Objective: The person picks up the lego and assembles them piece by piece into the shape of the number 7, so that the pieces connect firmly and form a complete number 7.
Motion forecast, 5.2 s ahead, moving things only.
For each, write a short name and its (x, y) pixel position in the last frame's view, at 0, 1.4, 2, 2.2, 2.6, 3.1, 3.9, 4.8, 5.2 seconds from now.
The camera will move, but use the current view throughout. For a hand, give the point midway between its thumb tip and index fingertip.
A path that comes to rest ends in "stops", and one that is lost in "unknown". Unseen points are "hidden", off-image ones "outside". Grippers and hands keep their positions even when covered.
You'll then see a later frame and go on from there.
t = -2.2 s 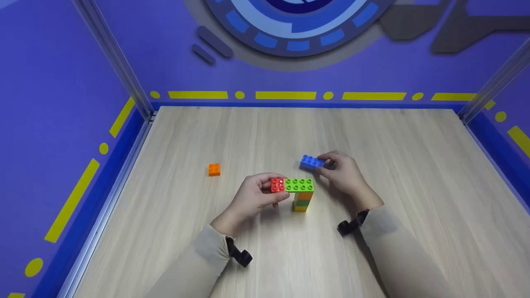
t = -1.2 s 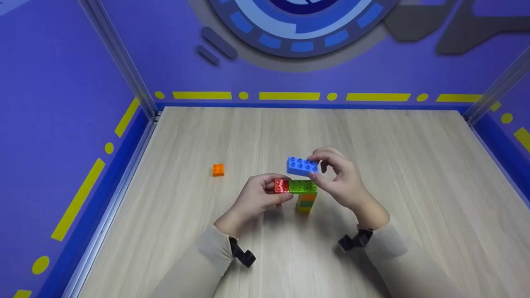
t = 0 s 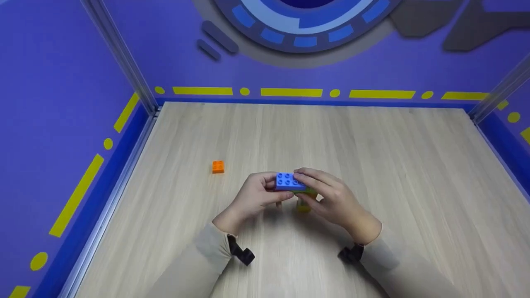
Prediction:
orange 2x2 lego brick: (218, 166) (218, 166) (218, 166) (218, 166) (218, 166) (218, 166) (227, 161) (291, 164) (312, 173)
left hand: (296, 191) (292, 185) (293, 184) (292, 183) (273, 168) (218, 164) (228, 164) (289, 168) (309, 176)
right hand: (297, 188) (298, 187) (309, 190) stops

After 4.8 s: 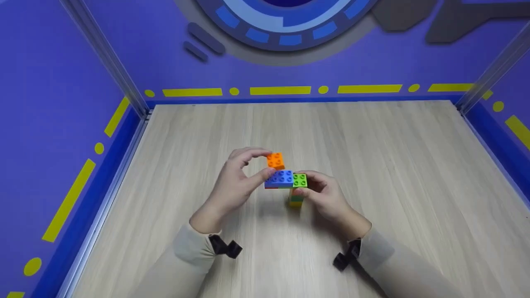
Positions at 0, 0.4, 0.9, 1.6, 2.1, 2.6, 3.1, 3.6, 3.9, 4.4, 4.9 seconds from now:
blue 2x4 lego brick: (279, 178) (278, 176) (281, 177) (282, 177) (282, 177) (283, 178) (283, 178) (284, 178) (282, 170) (286, 162) (285, 150)
orange 2x2 lego brick: (276, 161) (297, 168) (300, 175) (300, 177) (300, 176) (300, 177) (300, 177) (301, 177) (301, 169) (304, 160) (303, 149)
multicolored lego tower with lime plate: (297, 192) (297, 193) (297, 194) (297, 195) (297, 193) (297, 194) (296, 194) (295, 195) (298, 190) (302, 185) (303, 176)
small red lego plate: (272, 187) hidden hidden hidden hidden hidden hidden hidden hidden (278, 171) (279, 158)
left hand: (276, 165) (296, 172) (301, 178) (302, 180) (301, 180) (301, 180) (301, 181) (301, 180) (295, 173) (287, 167) (284, 155)
right hand: (296, 186) (297, 185) (297, 185) (298, 185) (305, 175) (304, 178) (304, 179) (306, 181) (310, 178) (312, 172) (312, 161)

